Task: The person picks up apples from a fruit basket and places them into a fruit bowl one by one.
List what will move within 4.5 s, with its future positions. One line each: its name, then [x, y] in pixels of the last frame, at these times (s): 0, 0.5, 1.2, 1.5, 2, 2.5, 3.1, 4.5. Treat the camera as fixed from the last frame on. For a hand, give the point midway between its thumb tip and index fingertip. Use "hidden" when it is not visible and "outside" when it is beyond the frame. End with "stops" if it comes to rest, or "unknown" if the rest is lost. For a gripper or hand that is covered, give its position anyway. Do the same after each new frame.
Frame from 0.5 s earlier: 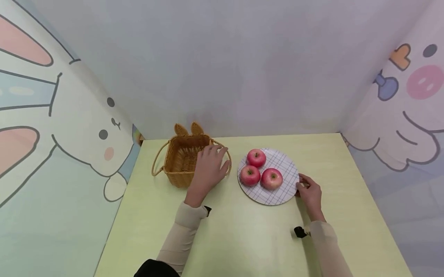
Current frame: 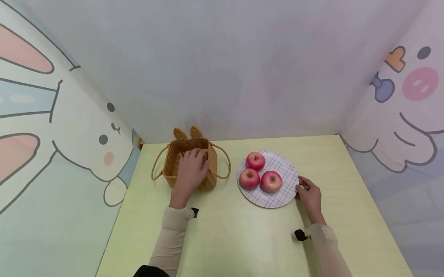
bright pink apple: hidden hidden hidden hidden hidden [202, 166] [197, 157] [218, 148]
left hand: [207, 157] [203, 161] [209, 166] [209, 170] [210, 171] [203, 168] [198, 155] [220, 147]

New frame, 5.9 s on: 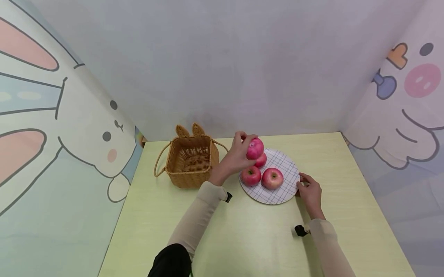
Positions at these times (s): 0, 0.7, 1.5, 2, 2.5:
bright pink apple: [255, 148] [271, 151] [278, 158] stops
left hand: [258, 149] [274, 153] [282, 159] [284, 161] [284, 162]

